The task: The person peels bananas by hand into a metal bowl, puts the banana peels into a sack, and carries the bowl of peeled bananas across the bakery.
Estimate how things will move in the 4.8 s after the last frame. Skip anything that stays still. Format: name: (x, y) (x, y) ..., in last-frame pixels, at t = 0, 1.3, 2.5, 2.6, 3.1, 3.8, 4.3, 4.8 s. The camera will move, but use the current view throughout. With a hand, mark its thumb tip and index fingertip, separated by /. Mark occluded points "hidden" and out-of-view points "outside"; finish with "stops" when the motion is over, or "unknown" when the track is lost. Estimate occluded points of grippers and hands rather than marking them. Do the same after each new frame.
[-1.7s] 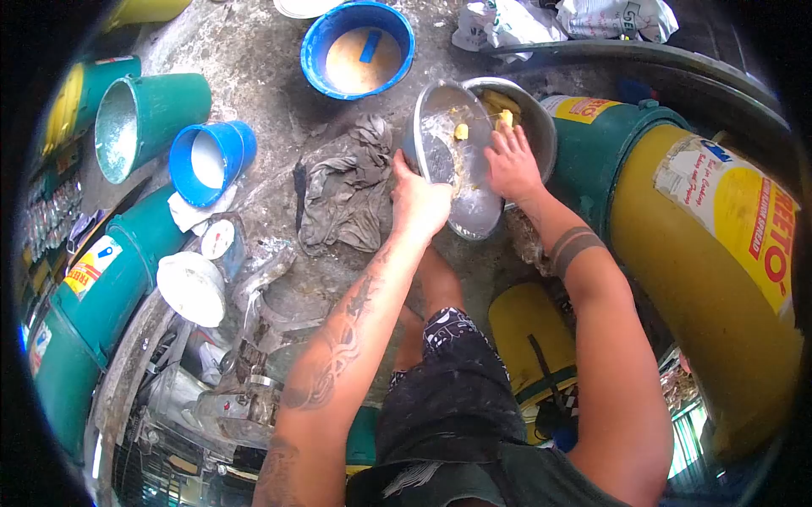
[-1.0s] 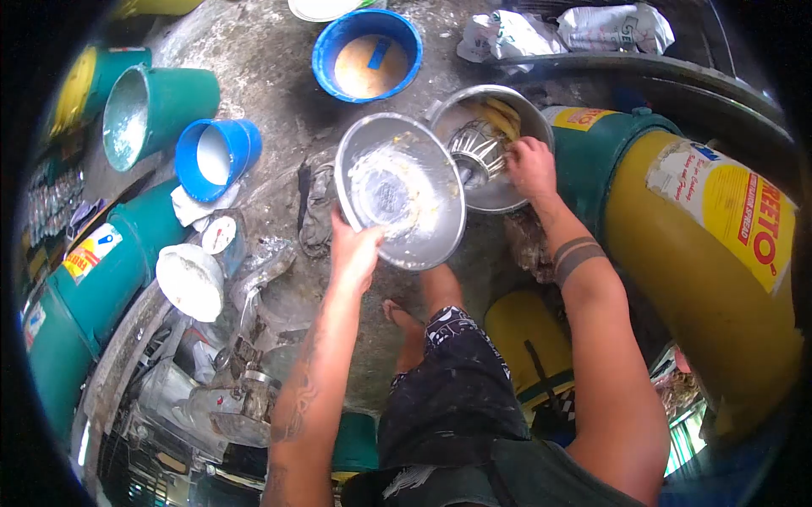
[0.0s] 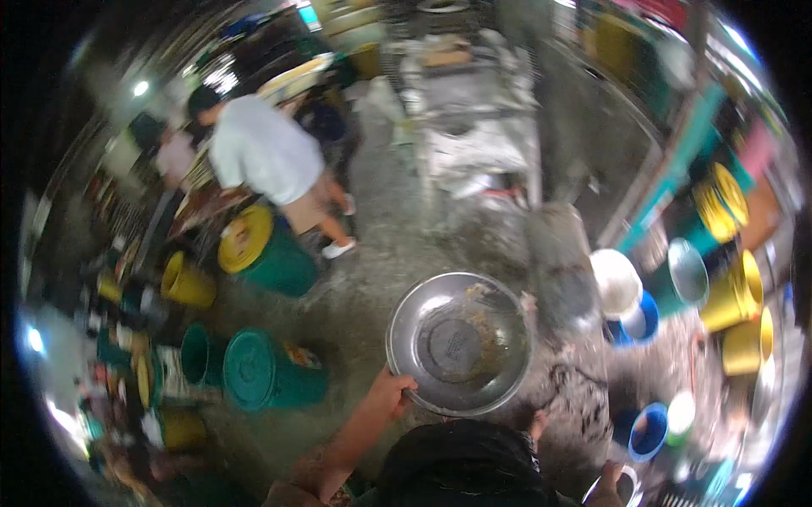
shallow stainless steel bowl: (459, 343) (214, 345) (133, 311) (127, 307) (118, 309) (110, 308) (112, 302) (124, 269)
left hand: (412, 382)/(413, 362) (218, 350)/(222, 356) (134, 319)/(135, 323) (127, 314)/(128, 317) (117, 317)/(119, 319) (107, 315)/(110, 316) (107, 308)/(109, 309) (119, 277)/(121, 276)
right hand: (606, 435)/(610, 437) (230, 270)/(234, 272) (156, 282)/(159, 283) (152, 278)/(155, 278) (126, 285)/(127, 285) (116, 294)/(118, 295) (109, 288)/(110, 289) (118, 269)/(120, 269)

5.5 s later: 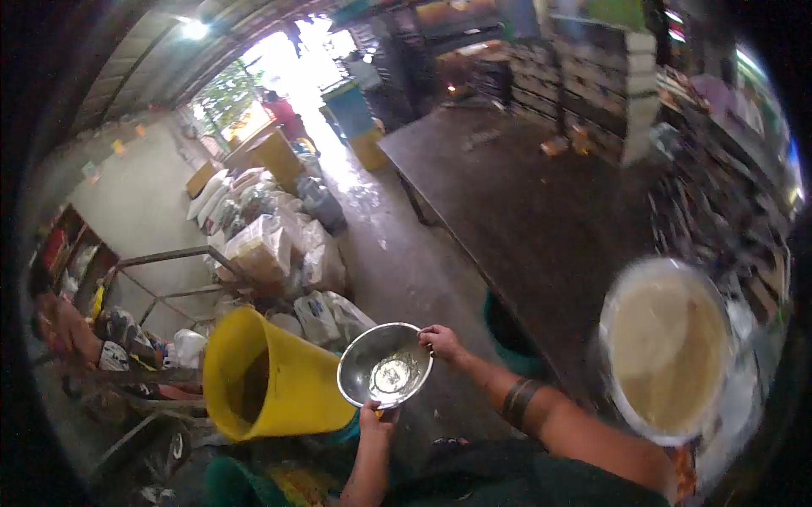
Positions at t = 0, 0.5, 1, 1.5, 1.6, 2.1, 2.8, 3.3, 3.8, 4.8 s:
shallow stainless steel bowl: (384, 365) (355, 263) (322, 221) (309, 177) (310, 168) (313, 138) (333, 103) (344, 98) hidden hidden
left hand: (376, 401)/(382, 394) (350, 283)/(352, 285) (315, 241)/(316, 243) (304, 190)/(303, 195) (305, 181)/(305, 184) (309, 146)/(308, 150) (329, 109)/(330, 111) (339, 110)/(343, 111) (346, 140)/(347, 143) (359, 153)/(362, 157)
right hand: (420, 335)/(418, 334) (450, 242)/(450, 244) (363, 168)/(364, 169) (386, 174)/(387, 175) (389, 170)/(390, 171) (373, 141)/(373, 144) (360, 129)/(360, 130) (333, 156)/(333, 158) (342, 173)/(344, 175) (310, 212)/(311, 217)

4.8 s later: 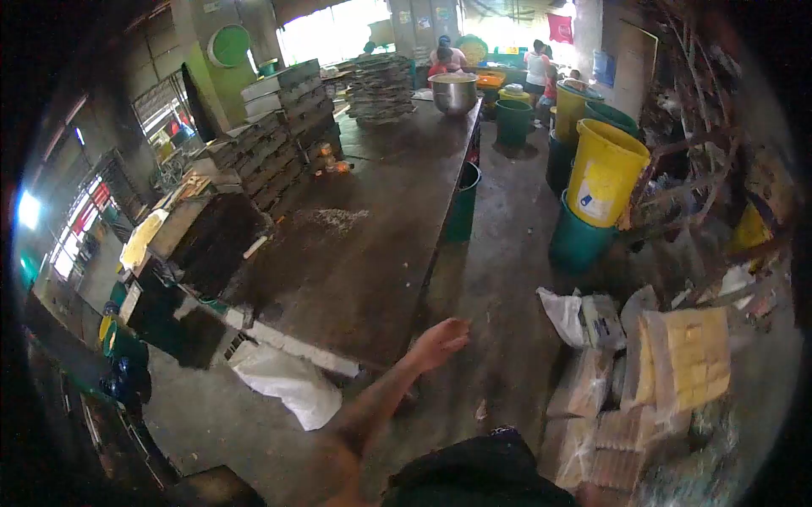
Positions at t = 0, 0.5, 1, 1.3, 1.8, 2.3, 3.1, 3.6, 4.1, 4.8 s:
left hand: (462, 341)/(465, 328) (501, 291)/(500, 287) (532, 261)/(528, 266) (561, 260)/(558, 267) (563, 245)/(567, 249) (493, 177)/(489, 180) (491, 138)/(487, 141) (503, 89)/(501, 90) (469, 84)/(466, 86) (403, 75)/(399, 77)
right hand: (580, 444)/(579, 445) (613, 342)/(613, 344) (563, 417)/(557, 421) (385, 428)/(379, 427) (582, 362)/(578, 363) (550, 213)/(551, 218) (528, 136)/(529, 139) (535, 113)/(535, 115) (501, 106)/(499, 107) (405, 95)/(405, 97)

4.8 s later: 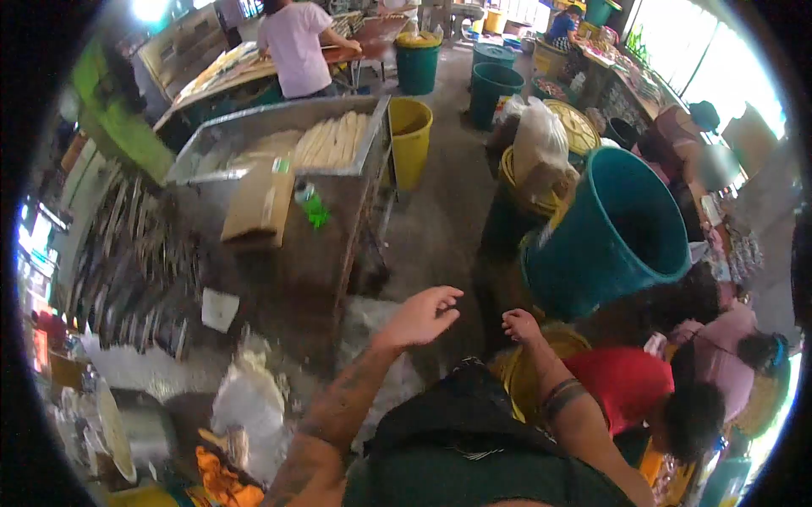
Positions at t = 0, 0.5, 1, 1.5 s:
left hand: (451, 316)/(454, 296) (415, 172)/(408, 167) (427, 68)/(423, 69) (411, 102)/(408, 105)
right hand: (501, 316)/(499, 316) (439, 185)/(441, 189) (495, 133)/(496, 135) (517, 136)/(518, 137)

